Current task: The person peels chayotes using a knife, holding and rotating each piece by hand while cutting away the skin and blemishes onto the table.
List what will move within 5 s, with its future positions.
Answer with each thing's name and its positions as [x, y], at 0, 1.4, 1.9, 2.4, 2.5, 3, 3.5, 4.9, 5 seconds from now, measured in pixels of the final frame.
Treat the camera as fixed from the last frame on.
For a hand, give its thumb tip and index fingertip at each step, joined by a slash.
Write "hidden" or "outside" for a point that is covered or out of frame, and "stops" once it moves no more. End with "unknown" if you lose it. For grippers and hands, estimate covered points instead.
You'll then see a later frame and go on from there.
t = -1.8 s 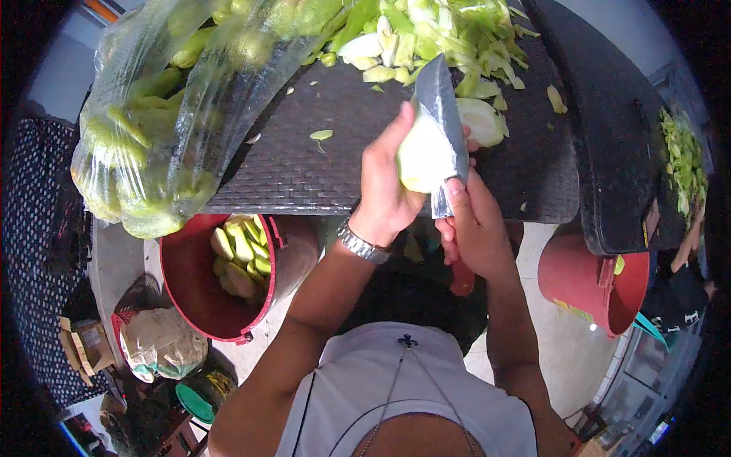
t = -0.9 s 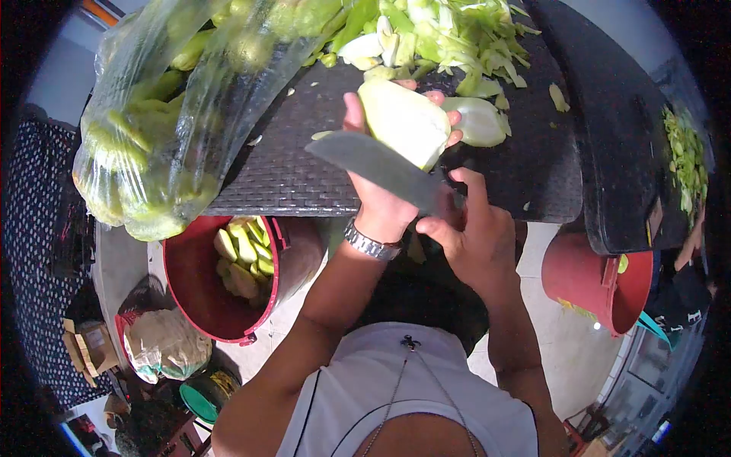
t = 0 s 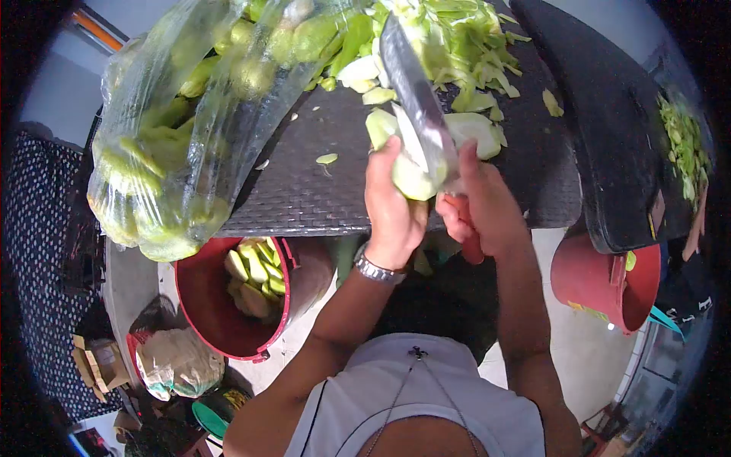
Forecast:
large knife with red handle: [427, 123] [450, 104] [426, 124] [410, 160] [427, 135] [472, 76] [477, 101] [457, 202] [456, 205]
peeled chayote half: [472, 135] [458, 156] [446, 126] [449, 142] [457, 159] [450, 160] [386, 139] [433, 161] [445, 178]
left hand: [379, 135]/[407, 118] [458, 151]/[434, 125] [398, 112]/[413, 87] [409, 116]/[421, 112] [421, 130]/[430, 116] [398, 125]/[435, 125] [346, 111]/[398, 97] [402, 123]/[450, 126] [411, 132]/[457, 136]
right hand: [462, 140]/[440, 197] [466, 150]/[480, 153] [445, 173]/[484, 120] [427, 204]/[477, 135] [440, 180]/[482, 129] [481, 70]/[474, 95] [490, 108]/[458, 131] [466, 220]/[448, 232] [466, 211]/[449, 224]

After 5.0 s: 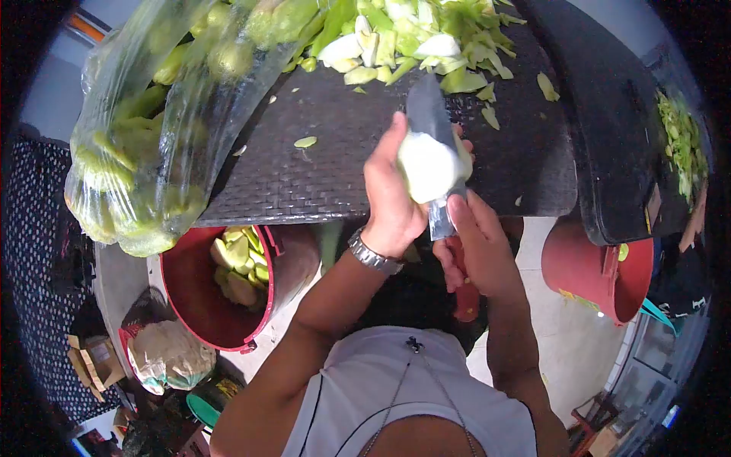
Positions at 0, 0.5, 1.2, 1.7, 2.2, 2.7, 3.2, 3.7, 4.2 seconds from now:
large knife with red handle: [443, 192] [398, 170] [393, 136] [447, 34] [362, 180] [361, 143] [454, 88] [445, 121] [420, 173]
peeled chayote half: [429, 162] [378, 110] [412, 143] [359, 120] [340, 117] [379, 136] [357, 126] [367, 126] [367, 124]
left hand: [393, 112]/[444, 117] [305, 92]/[379, 70] [344, 113]/[413, 100] [313, 94]/[365, 88] [281, 104]/[338, 81] [317, 128]/[373, 97] [312, 106]/[357, 87] [332, 100]/[373, 89] [333, 100]/[372, 89]
right hand: [454, 198]/[435, 212] [417, 219]/[447, 187] [416, 188]/[448, 177] [468, 31]/[445, 76] [389, 218]/[418, 207] [389, 190]/[419, 178] [457, 103]/[452, 127] [455, 134]/[439, 136] [434, 196]/[419, 207]

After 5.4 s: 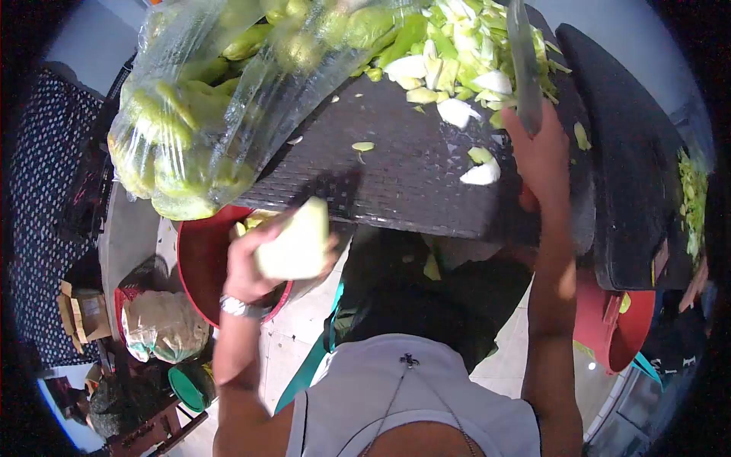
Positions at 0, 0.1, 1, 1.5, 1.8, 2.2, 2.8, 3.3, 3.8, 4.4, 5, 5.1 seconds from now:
large knife with red handle: [527, 91] [530, 98] [538, 144] [539, 146] [561, 103] [498, 157] [540, 112] [534, 125] [467, 160] [454, 200] [465, 183] [492, 152]
peeled chayote half: [295, 242] [250, 276] hidden hidden hidden hidden hidden hidden hidden hidden hidden hidden
whole green chayote: hidden hidden hidden outside [465, 80] [504, 155] [450, 140] [416, 129] [467, 135] [482, 137] [478, 154] [468, 160]
left hand: [271, 218]/[318, 212] [243, 259]/[262, 253] outside outside [454, 71]/[477, 68] [510, 182]/[507, 132] [469, 158]/[459, 113] [388, 100]/[436, 93] [491, 177]/[453, 98] [496, 194]/[458, 99] [501, 192]/[466, 97] [494, 204]/[461, 100]
right hand: [506, 111]/[530, 103] [509, 121]/[530, 115] [526, 159]/[529, 161] [524, 159]/[527, 161] [548, 148]/[560, 139] [552, 161]/[562, 167] [550, 133]/[555, 141] [545, 147]/[551, 159] [525, 174]/[533, 177] [522, 173]/[533, 177] [529, 171]/[541, 172] [540, 159]/[549, 163]

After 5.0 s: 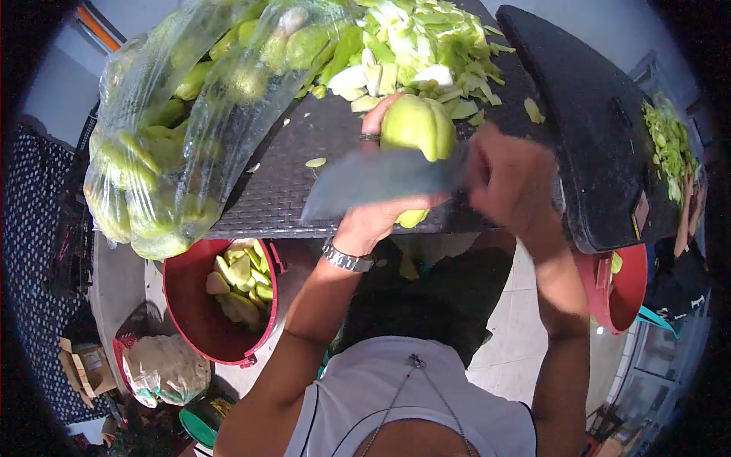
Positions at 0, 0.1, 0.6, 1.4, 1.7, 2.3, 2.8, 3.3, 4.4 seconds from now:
large knife with red handle: [411, 178] [435, 143] [476, 95] [411, 190] [487, 107] [515, 111] [417, 178] [479, 104] [419, 145]
whole green chayote: [416, 149] [407, 156] [368, 139] [430, 155] [412, 158] [401, 138] [428, 149] [422, 157] [402, 166]
left hand: [444, 179]/[397, 97] [439, 192]/[394, 100] [366, 132]/[386, 108] [455, 199]/[415, 134] [438, 191]/[403, 133] [373, 179]/[406, 117] [447, 185]/[413, 133] [443, 208]/[410, 123] [434, 197]/[407, 135]
right hand: [473, 154]/[484, 151] [484, 141]/[494, 141] [493, 122]/[501, 132] [476, 166]/[487, 166] [511, 129]/[515, 130] [509, 141]/[516, 154] [477, 190]/[489, 182] [516, 136]/[523, 141] [469, 146]/[477, 146]

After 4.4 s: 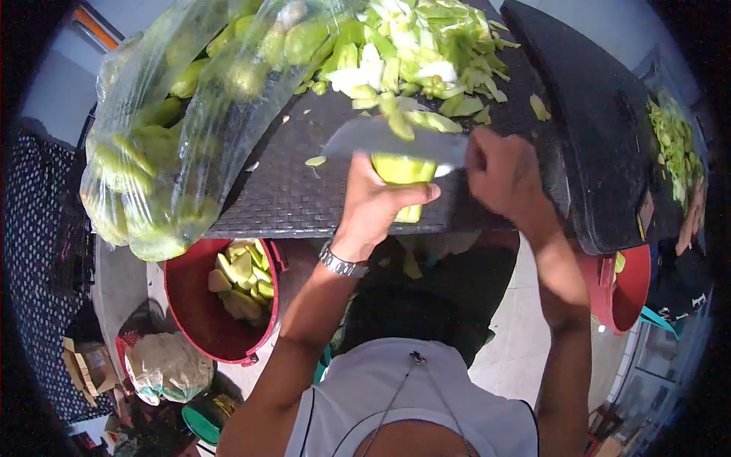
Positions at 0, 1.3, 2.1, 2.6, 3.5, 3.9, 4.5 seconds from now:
large knife with red handle: [423, 143] [407, 190] [440, 118] [404, 170] [433, 100] [398, 102] [338, 126]
whole green chayote: [404, 166] [415, 143] [409, 158] [413, 147] [397, 149] [397, 145] [388, 142]
left hand: [438, 198]/[410, 133] [372, 105]/[425, 110] [376, 120]/[414, 120] [385, 124]/[412, 116] [348, 123]/[395, 114] [354, 119]/[391, 110] [353, 118]/[389, 118]
right hand: [474, 144]/[482, 144] [423, 226]/[483, 197] [451, 162]/[496, 161] [424, 202]/[473, 179] [464, 137]/[469, 127] [414, 141]/[450, 150] [372, 197]/[406, 146]

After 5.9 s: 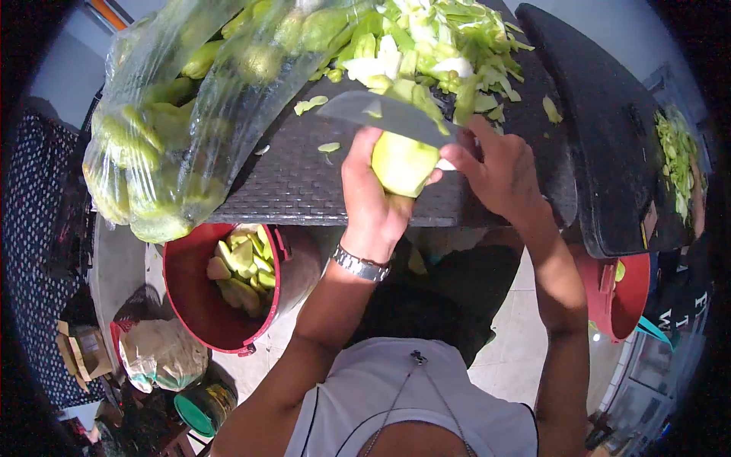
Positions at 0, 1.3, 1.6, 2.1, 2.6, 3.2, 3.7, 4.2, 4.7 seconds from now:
large knife with red handle: [405, 119] [451, 69] [392, 114] [474, 70] [400, 132] [447, 85] [406, 141] [414, 147] [436, 125]
whole green chayote: [407, 143] [397, 138] [404, 133] [400, 135] [418, 134] [421, 143] [415, 128] [429, 134] [431, 152]
left hand: [370, 124]/[406, 115] [354, 112]/[399, 103] [365, 106]/[405, 96] [358, 107]/[396, 98] [383, 116]/[416, 111] [383, 119]/[427, 119] [381, 104]/[409, 101] [402, 117]/[419, 111] [395, 129]/[427, 130]
right hand: [435, 157]/[475, 141] [474, 94]/[483, 112] [442, 159]/[430, 132] [494, 88]/[499, 126] [445, 158]/[470, 142] [468, 113]/[488, 109] [444, 168]/[466, 156] [456, 170]/[480, 149] [465, 155]/[485, 142]

